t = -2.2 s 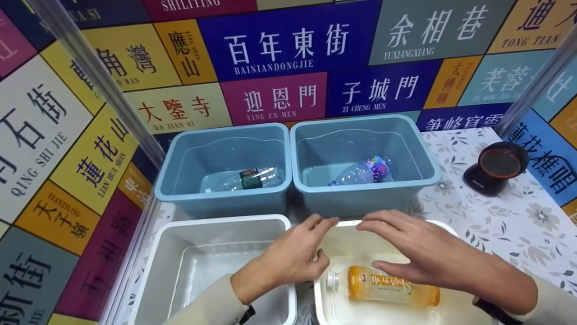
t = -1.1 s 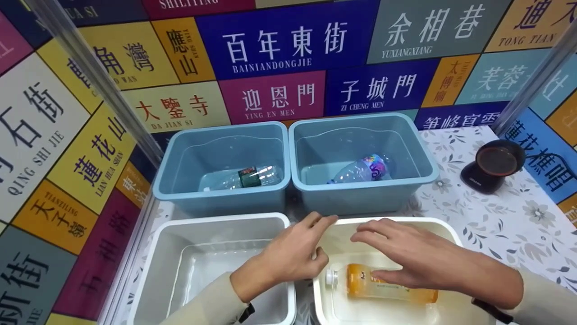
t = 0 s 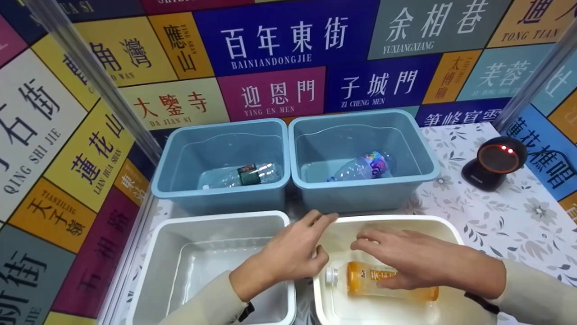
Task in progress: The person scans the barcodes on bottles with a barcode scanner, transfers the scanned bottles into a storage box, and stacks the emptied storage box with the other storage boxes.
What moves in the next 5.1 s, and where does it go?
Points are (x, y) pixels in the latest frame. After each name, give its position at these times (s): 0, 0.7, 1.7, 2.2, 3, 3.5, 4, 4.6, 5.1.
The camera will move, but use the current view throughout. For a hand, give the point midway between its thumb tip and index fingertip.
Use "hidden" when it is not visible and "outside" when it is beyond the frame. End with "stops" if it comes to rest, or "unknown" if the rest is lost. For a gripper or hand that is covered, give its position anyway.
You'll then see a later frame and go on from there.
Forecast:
orange-labeled plastic bottle with white cap: (384, 282) (384, 282) (385, 282) (387, 280) (391, 271) (395, 260) (397, 250) (401, 240) (405, 230)
right hand: (370, 262) (365, 271) (367, 273) (370, 274) (377, 264) (379, 254) (381, 244) (383, 233) (389, 225)

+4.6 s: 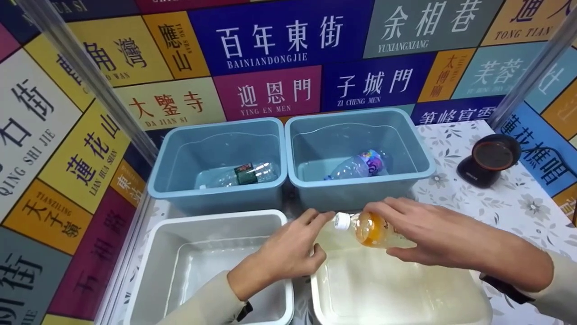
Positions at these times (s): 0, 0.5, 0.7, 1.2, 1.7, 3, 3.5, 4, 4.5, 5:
orange-labeled plastic bottle with white cap: (397, 237) (400, 227) (402, 222) (409, 213) (418, 203) (457, 179) (464, 174) (471, 170) (482, 167) (488, 169)
right hand: (380, 231) (385, 222) (388, 218) (394, 208) (406, 197) (444, 162) (451, 155) (457, 150) (467, 147) (475, 147)

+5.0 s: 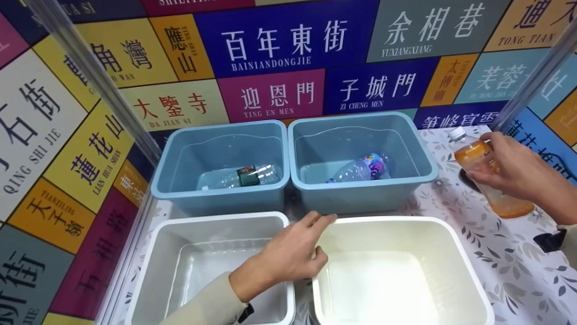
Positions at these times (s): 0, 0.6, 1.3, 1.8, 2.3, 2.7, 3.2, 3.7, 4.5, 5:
orange-labeled plastic bottle with white cap: (490, 174) (494, 173) (494, 175) (486, 170) (475, 164) (461, 160) (439, 156) (413, 152) (380, 146) (351, 144)
right hand: (478, 152) (484, 154) (481, 156) (474, 152) (461, 146) (447, 148) (425, 147) (402, 146) (368, 139) (339, 137)

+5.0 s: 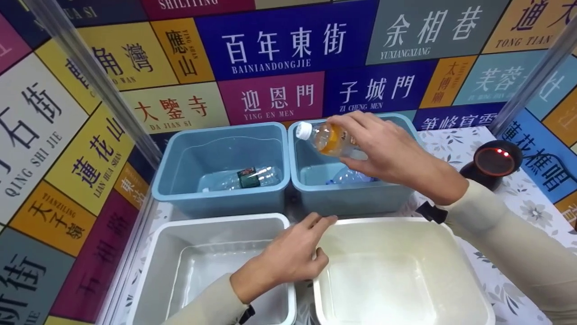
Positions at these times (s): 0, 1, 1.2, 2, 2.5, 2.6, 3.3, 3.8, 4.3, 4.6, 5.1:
orange-labeled plastic bottle with white cap: (351, 145) (318, 150) (314, 149) (286, 151) (271, 156) (270, 155) (258, 158) (247, 158) (236, 157) (232, 160) (230, 166)
right hand: (339, 139) (305, 145) (302, 145) (276, 147) (261, 152) (260, 152) (250, 156) (239, 157) (229, 155) (224, 158) (221, 164)

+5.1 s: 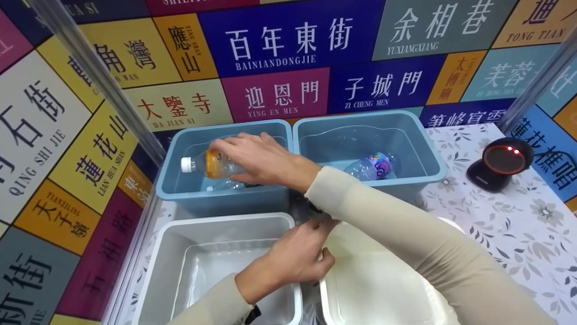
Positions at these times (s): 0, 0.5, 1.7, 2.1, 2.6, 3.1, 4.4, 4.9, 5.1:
orange-labeled plastic bottle with white cap: (234, 164) (234, 176) hidden hidden (258, 184) stops
right hand: (226, 162) (227, 173) (237, 166) (242, 159) (256, 153) (278, 149) (348, 171) (372, 183) (380, 188)

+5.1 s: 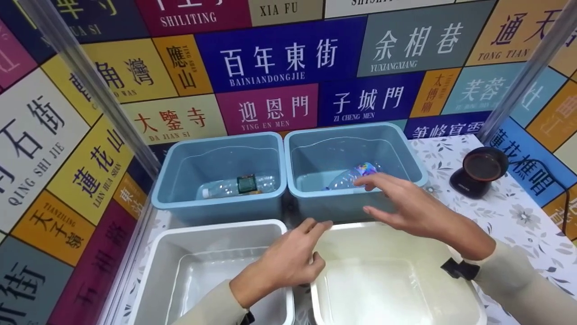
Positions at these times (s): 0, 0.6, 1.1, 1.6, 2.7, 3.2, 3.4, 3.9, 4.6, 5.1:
cream plastic storage box: (394, 279) (394, 279) (394, 279) (394, 279) (394, 279) (394, 278) (394, 279) (394, 279) (396, 271) (401, 257)
left hand: (331, 234) (330, 233) (330, 233) (330, 233) (331, 233) (329, 232) (330, 232) (329, 231) (326, 222) (326, 206)
right hand: (365, 194) (390, 200) (406, 210) (415, 220) (426, 225) (428, 225) (429, 226) (429, 225) (433, 215) (441, 199)

